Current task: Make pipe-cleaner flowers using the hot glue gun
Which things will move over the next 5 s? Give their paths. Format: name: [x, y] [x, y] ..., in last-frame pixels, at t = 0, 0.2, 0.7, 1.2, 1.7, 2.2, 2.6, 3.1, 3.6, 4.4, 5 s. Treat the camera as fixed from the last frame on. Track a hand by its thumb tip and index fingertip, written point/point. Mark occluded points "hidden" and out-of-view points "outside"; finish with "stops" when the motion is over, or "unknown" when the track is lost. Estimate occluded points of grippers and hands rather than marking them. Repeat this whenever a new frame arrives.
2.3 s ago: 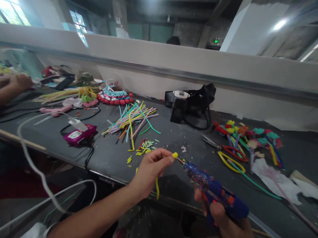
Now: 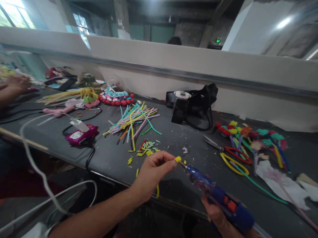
blue hot glue gun: [218, 195] [217, 195] [213, 174] [208, 168] [200, 169] [207, 172] stops
yellow pipe-cleaner flower stem: [159, 175] [159, 175] [152, 170] [143, 162] [144, 164] [147, 166] [155, 170] [163, 171] [168, 166] stops
short yellow pipe-cleaner piece: hidden hidden [163, 159] [163, 159] [163, 159] [162, 158] [176, 160] [190, 160] [188, 163] [188, 165] [189, 161]
left hand: [179, 161]/[177, 164] [179, 160]/[176, 164] [167, 151]/[165, 155] [154, 141]/[153, 145] [158, 144]/[157, 146] [161, 145]/[159, 148] [171, 150]/[169, 154] [184, 161]/[182, 162] [185, 165]/[184, 166] [185, 167]/[186, 170] [184, 165]/[184, 167]
right hand: [207, 208]/[206, 213] [206, 206]/[205, 212] [200, 183]/[208, 179] [208, 173]/[213, 172] [196, 165]/[193, 164] [169, 159]/[168, 162] [188, 161]/[183, 161] [197, 166]/[199, 160] [195, 166]/[196, 162] [197, 168]/[195, 165] [201, 168]/[203, 155]

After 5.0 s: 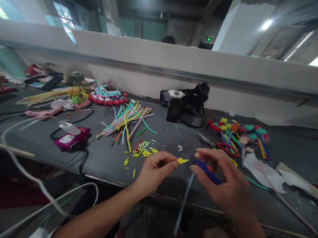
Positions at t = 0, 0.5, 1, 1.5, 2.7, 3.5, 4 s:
yellow pipe-cleaner flower stem: [163, 167] [153, 168] [149, 168] [157, 176] [153, 172] [153, 174] [151, 172]
short yellow pipe-cleaner piece: [185, 161] [166, 142] [157, 141] [169, 148] [165, 147] [166, 145] [161, 142]
short yellow pipe-cleaner piece: [180, 161] [180, 161] [181, 156] [179, 160] [173, 162] [170, 158] [170, 158]
left hand: [180, 164]/[179, 165] [167, 149]/[168, 152] [162, 148]/[163, 152] [178, 160]/[175, 161] [175, 159]/[171, 162] [169, 151]/[169, 155] [165, 151]/[164, 152]
right hand: [195, 166]/[197, 154] [185, 158]/[181, 156] [184, 155]/[182, 157] [177, 163]/[179, 158] [175, 164]/[173, 161] [200, 170]/[201, 159] [206, 167]/[207, 164]

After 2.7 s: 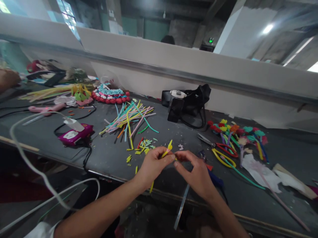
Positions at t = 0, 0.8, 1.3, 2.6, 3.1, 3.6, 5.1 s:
blue hot glue gun: [206, 168] [201, 165] [204, 162] [208, 166] [207, 166] [208, 166] hidden
short yellow pipe-cleaner piece: [175, 159] [173, 154] [173, 154] [173, 154] [173, 154] [173, 154] [175, 152]
left hand: [177, 156]/[173, 159] [171, 148]/[171, 152] [168, 148]/[167, 149] [171, 150]/[170, 153] stops
right hand: [177, 161]/[175, 158] [200, 168]/[201, 158] [206, 166]/[207, 163] [202, 172]/[198, 172] [199, 172]/[197, 173] [202, 172]/[201, 174] [177, 153]/[176, 155]

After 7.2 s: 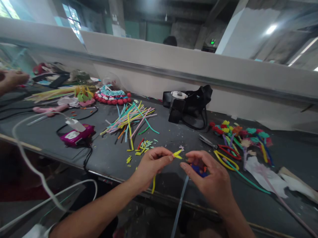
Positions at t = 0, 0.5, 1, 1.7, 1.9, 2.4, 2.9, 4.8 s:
yellow pipe-cleaner flower stem: [157, 170] [158, 170] [158, 170] [156, 169] [156, 170] [158, 170] [157, 163] [155, 161]
scissors with red and yellow handles: [220, 151] [220, 151] [220, 151] [220, 151] [220, 151] [220, 151] [219, 151] [244, 144]
short yellow pipe-cleaner piece: [179, 151] [182, 156] [183, 156] [175, 146] [173, 144] [176, 146] [180, 149] [176, 149]
short yellow pipe-cleaner piece: [179, 157] [181, 160] [181, 160] [177, 151] [174, 149] [178, 151] [180, 151] [177, 151]
left hand: [175, 157]/[174, 159] [178, 160]/[176, 161] [177, 161]/[176, 161] [172, 154]/[170, 154] [170, 153]/[170, 154] [172, 153]/[172, 157] [173, 151]/[172, 154] [170, 150]/[168, 152]
right hand: [184, 165]/[188, 158] [186, 162]/[185, 166] [187, 161]/[186, 166] [206, 156]/[206, 157] [212, 157]/[212, 158] [238, 164]/[235, 161] [220, 153]/[219, 146] [230, 145]/[230, 131]

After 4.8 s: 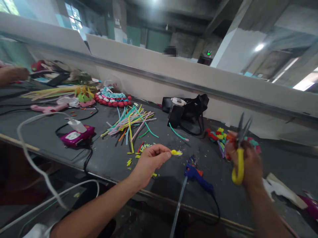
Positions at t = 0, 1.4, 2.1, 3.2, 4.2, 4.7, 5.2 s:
blue hot glue gun: [194, 173] [194, 173] [194, 173] [194, 173] [193, 170] [194, 172] [216, 163]
yellow pipe-cleaner flower stem: [158, 163] [161, 164] [160, 164] [157, 173] [158, 177] [158, 175] [157, 174]
scissors with red and yellow handles: [240, 149] [200, 178] [201, 179] [217, 170] [210, 158] stops
left hand: [173, 153]/[170, 155] [173, 160]/[171, 160] [173, 160]/[170, 160] [172, 156]/[173, 162] [175, 154]/[176, 160] [174, 154]/[172, 157] [171, 151]/[169, 156]
right hand: [226, 151]/[226, 138] [191, 186]/[191, 167] [192, 184]/[192, 169] [211, 168]/[214, 164] [195, 172]/[194, 163] [198, 178]/[196, 172] [216, 168]/[207, 172]

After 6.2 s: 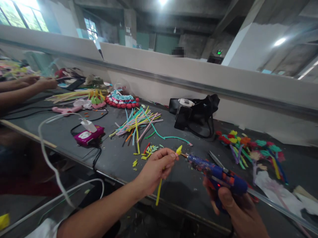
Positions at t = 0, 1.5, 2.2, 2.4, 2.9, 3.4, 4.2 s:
blue hot glue gun: [220, 177] [222, 176] [222, 177] [227, 177] [202, 168] [196, 171] hidden
yellow pipe-cleaner flower stem: [162, 177] [162, 177] [162, 177] [162, 177] [154, 170] [149, 171] [160, 175]
left hand: [177, 154]/[176, 160] [178, 156]/[177, 161] [177, 156]/[177, 162] [176, 155]/[175, 160] [164, 148]/[163, 153] [160, 147]/[160, 152] [175, 152]/[174, 158]
right hand: [217, 188]/[206, 187] [217, 186]/[207, 187] [214, 192]/[213, 182] [213, 186]/[215, 174] [203, 173]/[204, 168] [191, 171]/[188, 167] [179, 159]/[179, 158]

